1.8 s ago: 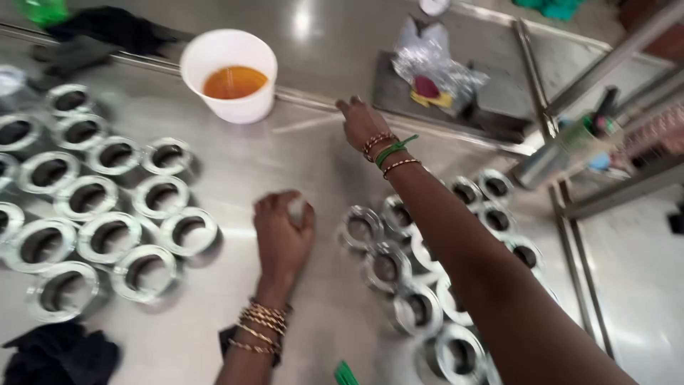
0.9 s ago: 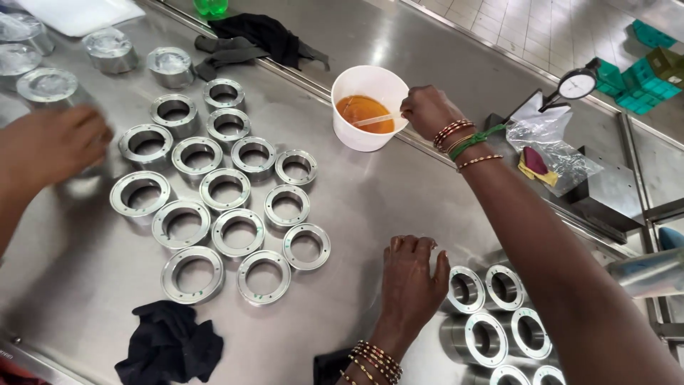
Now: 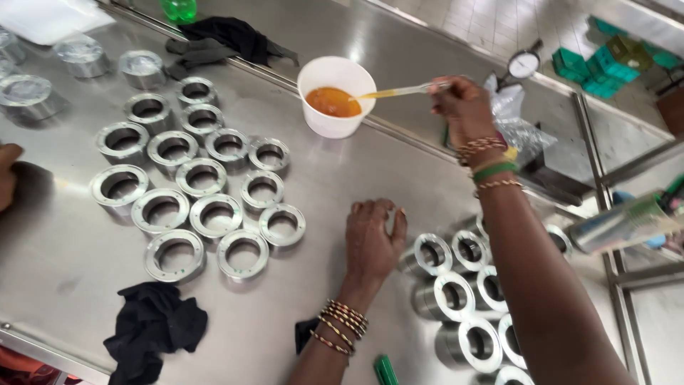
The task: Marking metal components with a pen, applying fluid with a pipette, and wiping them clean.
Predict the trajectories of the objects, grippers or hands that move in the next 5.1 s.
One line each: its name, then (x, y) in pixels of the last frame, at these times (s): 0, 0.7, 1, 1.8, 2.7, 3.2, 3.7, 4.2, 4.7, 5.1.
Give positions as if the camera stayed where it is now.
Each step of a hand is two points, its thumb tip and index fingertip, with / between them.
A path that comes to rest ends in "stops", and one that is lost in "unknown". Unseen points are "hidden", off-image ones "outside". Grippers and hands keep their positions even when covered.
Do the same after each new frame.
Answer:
clear plastic pipette: (402, 92) (496, 256) (487, 253) (497, 233) (478, 230) (531, 251) (533, 253) (531, 254) (511, 244) (507, 240)
left hand: (401, 211)/(392, 207) (376, 206)/(369, 209) (376, 205)/(369, 208) (382, 213)/(374, 212) (383, 215)/(375, 213) (381, 213)/(374, 214) stops
right hand: (431, 88)/(432, 83) (532, 247)/(526, 244) (520, 243)/(515, 241) (532, 227)/(527, 223) (515, 224)/(509, 222) (572, 250)/(568, 247) (572, 252)/(568, 249) (570, 251)/(567, 248) (545, 242)/(541, 237) (543, 238)/(539, 233)

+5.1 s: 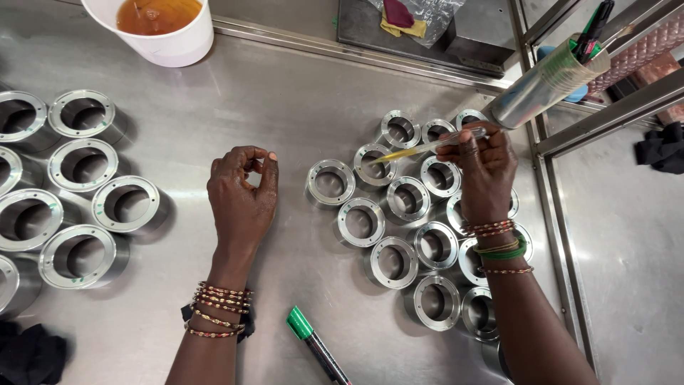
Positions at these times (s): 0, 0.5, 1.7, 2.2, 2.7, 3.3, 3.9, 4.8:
clear plastic pipette: (425, 148) (439, 132) (459, 109) (472, 113) (498, 142) (499, 120) (526, 141) (537, 129)
left hand: (274, 157)/(267, 161) (275, 158)/(268, 164) (276, 165)/(268, 169) (276, 168)/(268, 171) (279, 167)/(270, 171) (278, 169)/(270, 170) stops
right hand: (467, 133)/(464, 128) (480, 119)/(478, 116) (501, 96)/(501, 94) (511, 98)/(512, 100) (547, 130)/(544, 128) (544, 109)/(545, 110) (571, 130)/(571, 131) (581, 122)/(582, 124)

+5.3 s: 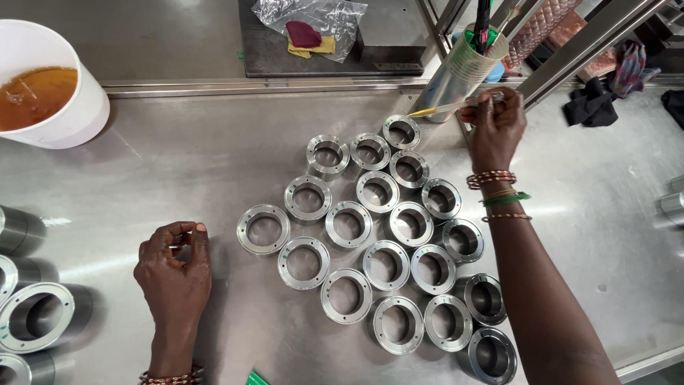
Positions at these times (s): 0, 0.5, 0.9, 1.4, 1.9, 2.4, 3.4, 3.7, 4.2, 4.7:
clear plastic pipette: (453, 106) (471, 121) (456, 146) (474, 146) (479, 150) (476, 168) (417, 171) (446, 183) (422, 186) (402, 192)
right hand: (485, 93)/(488, 90) (511, 107)/(513, 108) (496, 131)/(494, 131) (518, 134)/(518, 132) (521, 138)/(521, 137) (511, 155)/(510, 154) (451, 156)/(449, 152) (486, 171)/(483, 165) (462, 171)/(460, 165) (440, 176)/(437, 170)

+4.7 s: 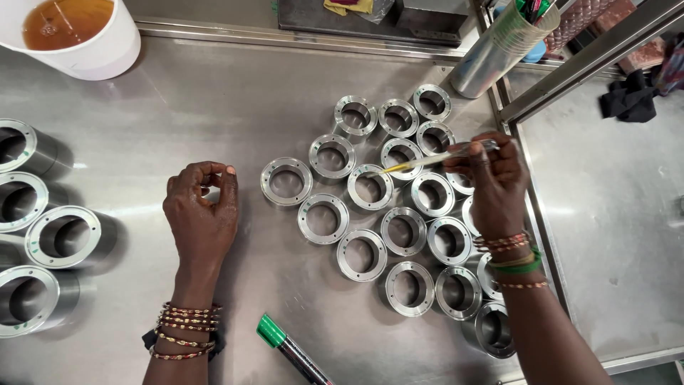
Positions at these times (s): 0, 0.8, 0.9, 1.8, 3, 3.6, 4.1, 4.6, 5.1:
clear plastic pipette: (434, 159) (454, 168) (451, 167) (415, 171) (372, 186) (406, 202) (418, 212) (421, 234) (441, 220)
left hand: (233, 169)/(226, 176) (224, 172)/(218, 175) (224, 172)/(216, 177) (185, 178)/(177, 182) (183, 172)/(179, 178) stops
right hand: (477, 146)/(474, 140) (499, 158)/(498, 152) (494, 156)/(494, 150) (456, 158)/(453, 148) (413, 170)/(410, 162) (446, 186)/(443, 177) (456, 197)/(454, 186) (462, 218)/(460, 204) (484, 205)/(482, 196)

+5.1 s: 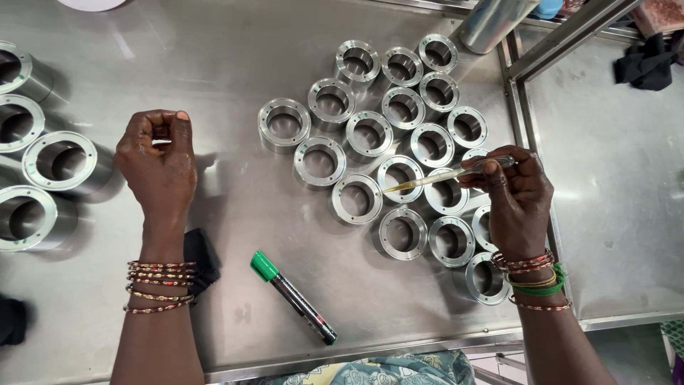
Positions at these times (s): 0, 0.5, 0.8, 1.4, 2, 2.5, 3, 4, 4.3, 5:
clear plastic pipette: (445, 176) (450, 155) (472, 176) (493, 162) (497, 154) (497, 122) (515, 127) (532, 127) (524, 126) (529, 107)
left hand: (183, 112)/(179, 121) (184, 116)/(178, 124) (182, 115)/(177, 123) (184, 121)/(181, 130) (184, 121)/(180, 130) (182, 122)/(179, 131) (181, 120)/(176, 128) (179, 125)/(175, 131) stops
right hand: (491, 161)/(489, 152) (498, 142)/(497, 137) (521, 164)/(517, 155) (546, 154)/(544, 148) (548, 146)/(548, 142) (545, 114)/(543, 112) (565, 120)/(563, 118) (578, 119)/(576, 120) (573, 118)/(573, 117) (581, 97)/(580, 101)

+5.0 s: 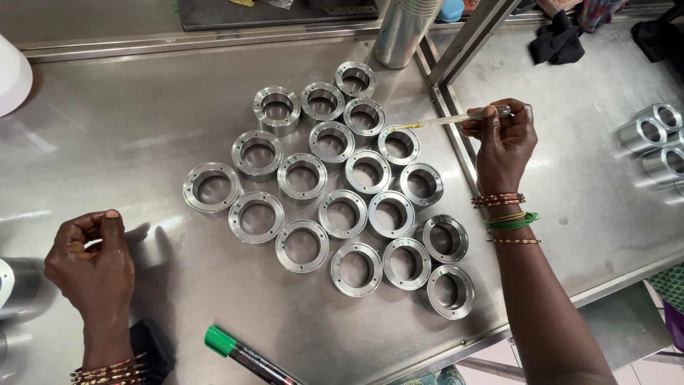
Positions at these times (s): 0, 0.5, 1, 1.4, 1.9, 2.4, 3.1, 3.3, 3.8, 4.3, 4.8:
clear plastic pipette: (449, 120) (481, 139) (479, 159) (480, 165) (489, 187) (503, 171) (443, 185) (446, 186) (456, 207) (471, 188) (404, 243)
right hand: (489, 103)/(492, 105) (521, 126)/(523, 126) (522, 147)/(525, 144) (525, 152)/(526, 149) (534, 175)/(536, 168) (549, 161)/(552, 159) (485, 174)/(483, 166) (493, 175)/(492, 165) (502, 193)/(499, 184) (516, 178)/(516, 171) (443, 222)/(440, 213)

